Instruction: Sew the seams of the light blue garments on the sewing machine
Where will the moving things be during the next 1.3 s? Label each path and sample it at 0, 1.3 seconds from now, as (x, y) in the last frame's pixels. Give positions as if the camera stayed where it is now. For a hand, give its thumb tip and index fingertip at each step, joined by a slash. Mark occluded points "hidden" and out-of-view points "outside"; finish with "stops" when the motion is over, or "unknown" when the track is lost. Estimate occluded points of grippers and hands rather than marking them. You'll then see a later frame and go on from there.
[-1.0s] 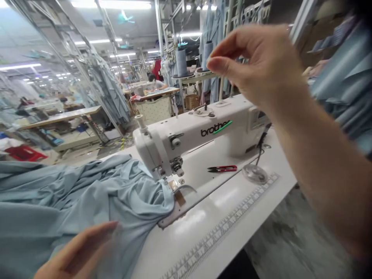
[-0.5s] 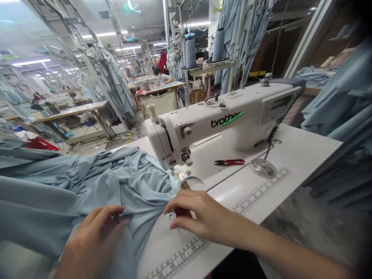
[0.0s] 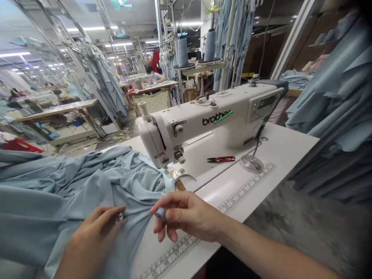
bobbin with blue thread: (160, 214) (121, 221)
left hand: (124, 221)/(123, 212) (120, 223)/(116, 220)
right hand: (165, 215)/(152, 213) (122, 231)/(119, 226)

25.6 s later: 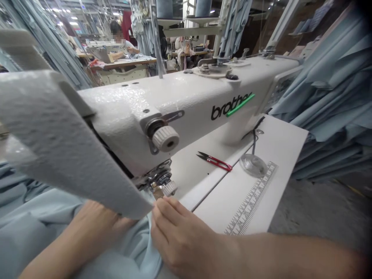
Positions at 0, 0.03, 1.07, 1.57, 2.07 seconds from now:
light blue garment: (87, 232) (88, 232) (53, 252) (61, 246) (67, 229)
right hand: (159, 230)/(152, 218) (159, 230)/(152, 217) outside outside (163, 261)/(161, 255)

